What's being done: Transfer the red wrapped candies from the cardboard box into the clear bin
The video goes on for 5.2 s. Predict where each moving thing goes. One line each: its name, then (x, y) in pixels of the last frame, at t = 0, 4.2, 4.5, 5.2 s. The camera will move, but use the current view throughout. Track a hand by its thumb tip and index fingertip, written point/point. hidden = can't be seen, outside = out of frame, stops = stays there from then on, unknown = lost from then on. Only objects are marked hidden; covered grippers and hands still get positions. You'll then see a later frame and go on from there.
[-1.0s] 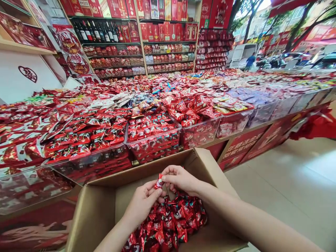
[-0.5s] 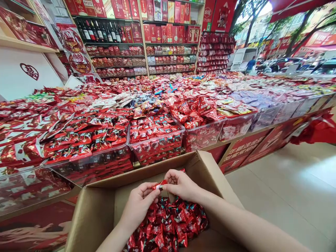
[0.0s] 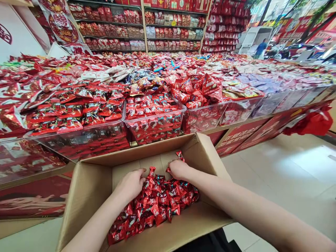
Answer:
left hand: (143, 178)/(146, 171) (130, 152)/(135, 149) (130, 153)/(135, 150) (154, 172)/(158, 163)

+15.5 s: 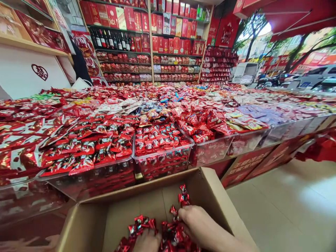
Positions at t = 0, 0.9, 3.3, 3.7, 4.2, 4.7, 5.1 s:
red wrapped candy with blue patch: hidden hidden hidden hidden hidden (172, 215) (172, 191)
right hand: (186, 220)/(184, 223) (191, 215)/(192, 217) (177, 134)/(177, 138) (172, 135)/(171, 138) unknown

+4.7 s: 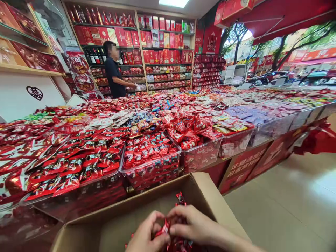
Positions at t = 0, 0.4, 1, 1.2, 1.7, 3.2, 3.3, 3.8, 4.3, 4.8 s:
red wrapped candy with blue patch: (164, 229) (161, 203) (160, 208) (160, 211) (156, 128) hidden hidden hidden hidden hidden
left hand: (172, 228)/(167, 219) (158, 210)/(160, 201) (156, 212)/(155, 202) (156, 213)/(156, 213) (149, 210)/(150, 212) unknown
right hand: (173, 233)/(168, 225) (167, 203)/(168, 205) (163, 210)/(162, 205) (162, 213)/(161, 208) (166, 130)/(161, 133) outside/(182, 250) outside/(183, 249) (159, 213)/(163, 218) (159, 217)/(163, 217) (159, 219)/(162, 212)

